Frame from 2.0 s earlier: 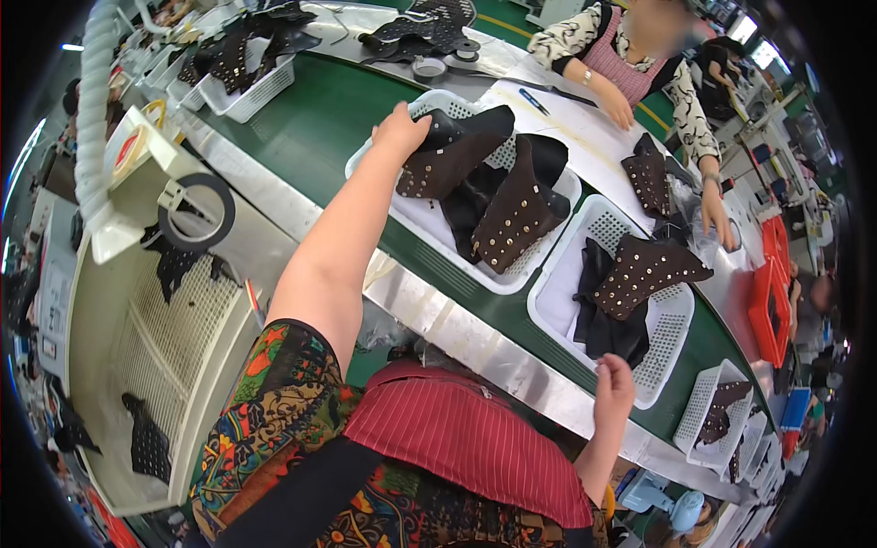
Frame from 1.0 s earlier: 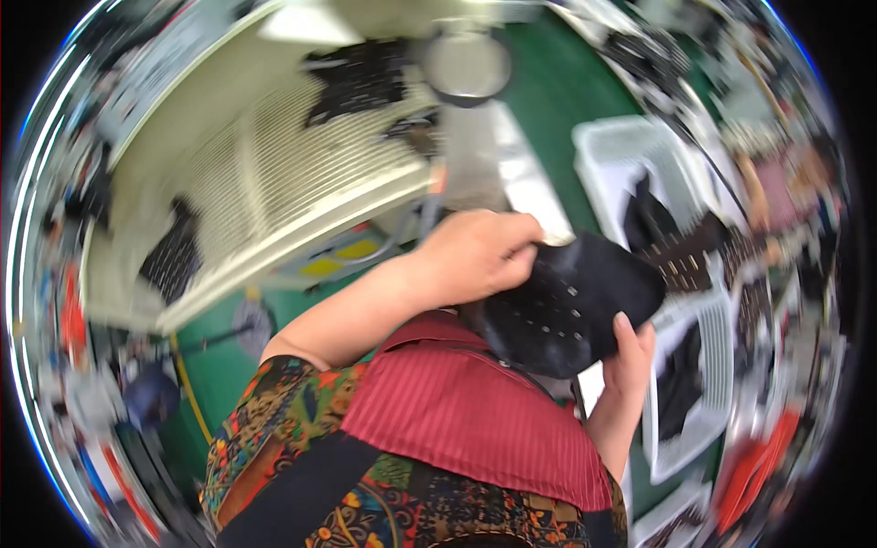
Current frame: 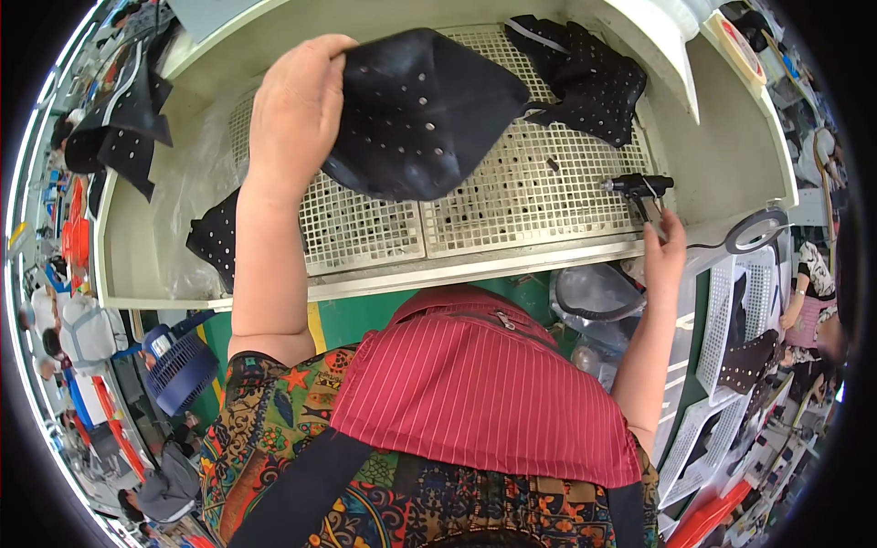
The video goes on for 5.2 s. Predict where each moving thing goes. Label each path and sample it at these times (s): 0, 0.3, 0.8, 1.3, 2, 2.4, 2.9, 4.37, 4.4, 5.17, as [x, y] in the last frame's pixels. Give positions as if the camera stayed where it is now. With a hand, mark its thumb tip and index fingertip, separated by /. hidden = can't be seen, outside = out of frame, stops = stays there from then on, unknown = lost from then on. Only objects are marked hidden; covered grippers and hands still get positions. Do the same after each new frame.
brown studded boot upper with black lining: [418, 116] [420, 115] [419, 125] [424, 127] [420, 134] [420, 136] [418, 137] [783, 294] [776, 280] [764, 279]
brown studded boot upper with black lining: [748, 362] [748, 362] [748, 362] [748, 362] [748, 362] [748, 362] [748, 362] [748, 362] [748, 362] [757, 378]
black spray gun: [640, 189] [642, 195] [650, 208] [542, 134] [521, 171] [543, 140] [514, 201] [612, 194] stops
left hand: [338, 60]/[348, 41] [376, 76]/[381, 63] [397, 106]/[399, 99] [419, 89]/[423, 85] [421, 94]/[430, 92] [428, 97]/[437, 93] [422, 100]/[434, 96] [779, 259]/[777, 246] [772, 249]/[767, 234] [742, 343]/[742, 325]
right hand: [649, 224]/[664, 210] [655, 215]/[669, 214] [643, 237]/[642, 233] [532, 166]/[546, 147] [522, 200]/[537, 173] [539, 178]/[559, 156] [524, 242]/[539, 201] [677, 415]/[680, 403] [676, 419]/[680, 407] [756, 385]/[761, 383]

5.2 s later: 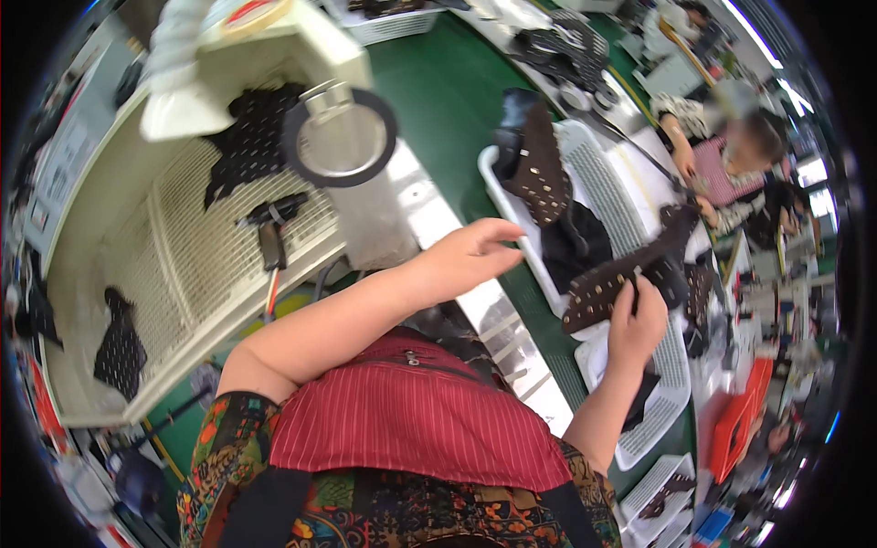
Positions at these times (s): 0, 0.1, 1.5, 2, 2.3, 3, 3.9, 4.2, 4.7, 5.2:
brown studded boot upper with black lining: [630, 277] [614, 296] [167, 241] [167, 252] [165, 257] [167, 254] [168, 255] [170, 250] [156, 236] [229, 254]
black spray gun: [273, 215] [273, 215] [291, 209] [283, 208] [222, 220] [177, 225] [173, 275] [159, 244] [207, 233] [231, 223]
left hand: [518, 256]/[523, 234] [537, 274]/[534, 228] [143, 216]/[149, 208] [156, 232]/[152, 231] [152, 244]/[153, 235] [148, 238]/[155, 224] [149, 230]/[155, 225] [149, 221]/[154, 221] [126, 228]/[132, 223] [123, 238]/[134, 216]
right hand: [630, 287]/[638, 280] [615, 313]/[624, 303] [314, 227]/[329, 202] [286, 238]/[294, 230] [221, 254]/[231, 242] [181, 253]/[187, 231] [185, 290]/[190, 264] [168, 270]/[173, 242] [212, 263]/[229, 243] [290, 271]/[299, 242]

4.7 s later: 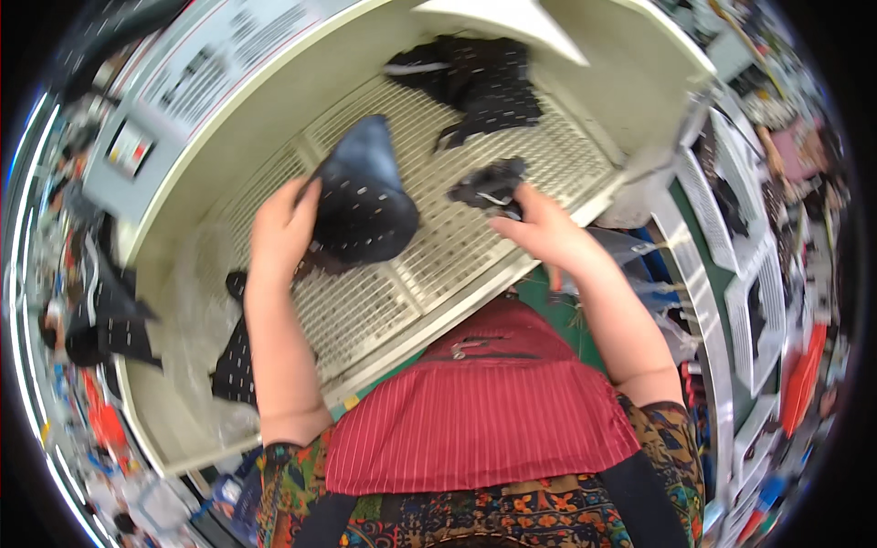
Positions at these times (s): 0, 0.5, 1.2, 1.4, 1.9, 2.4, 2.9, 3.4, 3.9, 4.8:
brown studded boot upper with black lining: [356, 199] [524, 204] [780, 218] [787, 215] [736, 120] stops
black spray gun: [489, 186] [503, 177] [518, 167] stops
white plastic basket: [719, 185] [719, 185] [719, 185] [719, 185] [706, 169] [643, 88] [639, 70] [647, 76] stops
left hand: [314, 185]/[309, 181] [568, 160]/[559, 133] [796, 201]/[779, 173] [777, 230]/[771, 212] [664, 253]/[664, 242] [598, 235]/[598, 218] [599, 219]/[601, 201] [675, 250]/[681, 245] [703, 294]/[697, 293] [686, 299]/[684, 298]
right hand: [495, 223]/[502, 201] [566, 230]/[558, 202] [702, 321]/[701, 307] [714, 295]/[721, 276] [696, 225]/[697, 223] [633, 134]/[632, 132] [632, 128]/[633, 104] [686, 263]/[686, 252] [731, 336]/[738, 331] [722, 389]/[728, 389]

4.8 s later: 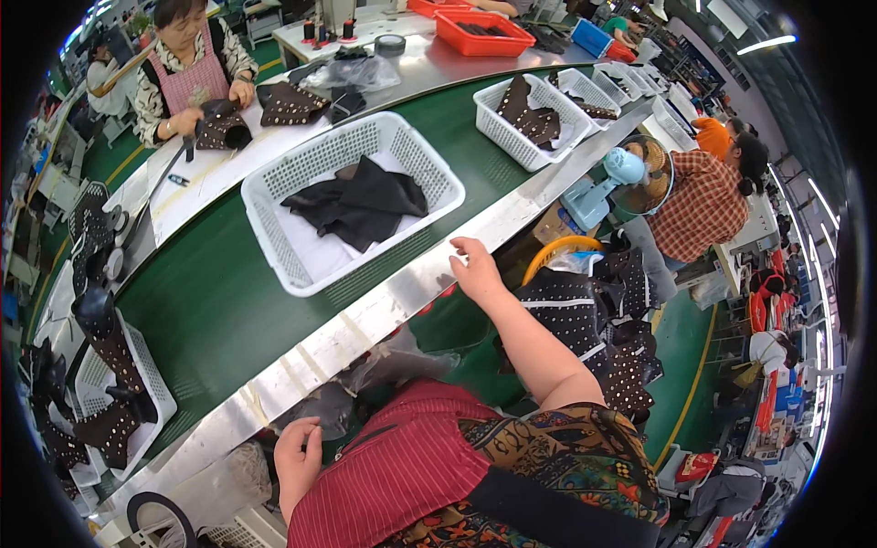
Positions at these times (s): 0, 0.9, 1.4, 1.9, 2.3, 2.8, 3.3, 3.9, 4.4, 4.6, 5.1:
brown studded boot upper with black lining: [525, 110] [525, 110] [459, 137] [466, 71] [276, 449] outside outside outside hidden hidden hidden
white plastic basket: [530, 121] [495, 132] [478, 144] [478, 144] [478, 144] hidden hidden hidden hidden hidden hidden
left hand: [317, 432]/[317, 431] [334, 350]/[330, 347] [342, 348]/[338, 342] [345, 321]/[321, 293] [299, 387]/[262, 375] outside outside outside outside outside outside
right hand: [452, 259]/[454, 243] [474, 185]/[476, 181] [465, 140]/[475, 132] [461, 85]/[463, 56] [365, 410]/[330, 434] outside/[192, 509] outside unknown

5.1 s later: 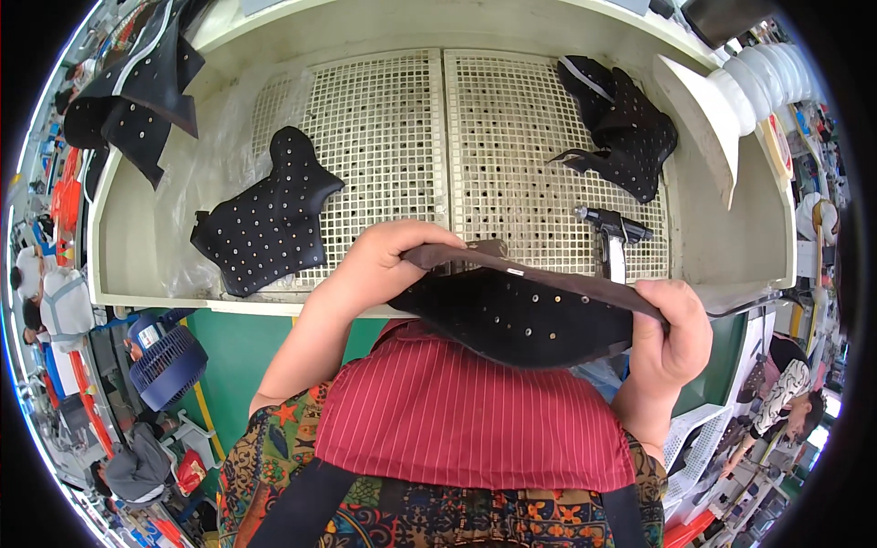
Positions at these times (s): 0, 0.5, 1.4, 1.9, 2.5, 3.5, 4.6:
brown studded boot upper with black lining: [528, 310] [482, 191] [485, 183] [483, 187] [480, 187] [489, 190] [477, 201]
black spray gun: [612, 226] [612, 226] [611, 226] [627, 223] [604, 202] [612, 230] [539, 255]
left hand: [440, 260]/[457, 243] [448, 146]/[436, 143] [452, 155]/[450, 151] [465, 162]/[466, 155] [461, 154]/[459, 151] [473, 165]/[473, 152] [428, 237]/[425, 209]
right hand: [627, 300]/[639, 284] [555, 162]/[555, 152] [602, 256]/[609, 252] [613, 270]/[607, 241] [595, 240]/[603, 212] [606, 269]/[612, 245] [544, 296]/[537, 256]

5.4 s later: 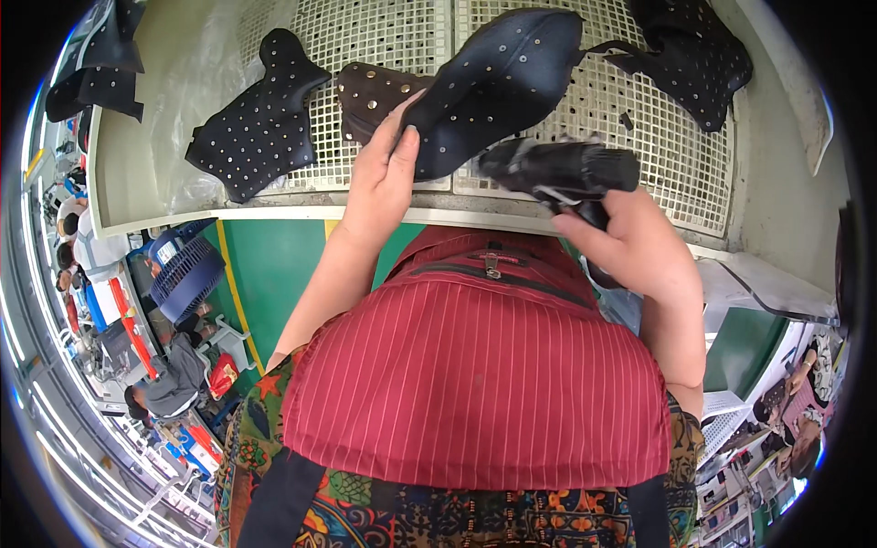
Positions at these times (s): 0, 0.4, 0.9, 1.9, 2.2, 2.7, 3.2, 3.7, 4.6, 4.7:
brown studded boot upper with black lining: [480, 93] [486, 87] [496, 85] [509, 150] [479, 111] [469, 78] [411, 67] [451, 81] [450, 63] [450, 65]
black spray gun: [559, 169] [633, 153] [662, 192] [675, 154] [675, 154] [675, 154] [675, 154] [675, 154] [657, 148] [661, 150]
left hand: [412, 129]/[423, 96] [447, 93]/[454, 70] [463, 74]/[470, 59] [463, 66]/[478, 51] [387, 87]/[335, 27] [414, 114]/[438, 94] [324, 41]/outside [412, 10]/[411, 0] outside [430, 1]/outside
right hand: [563, 222]/[570, 188] [616, 207]/[619, 186] [636, 236]/[646, 206] [501, 72]/[500, 37] [536, 30]/[544, 6] outside [485, 51]/[503, 37] [498, 37]/[497, 43] [657, 182]/[664, 187] [652, 178]/[651, 177]

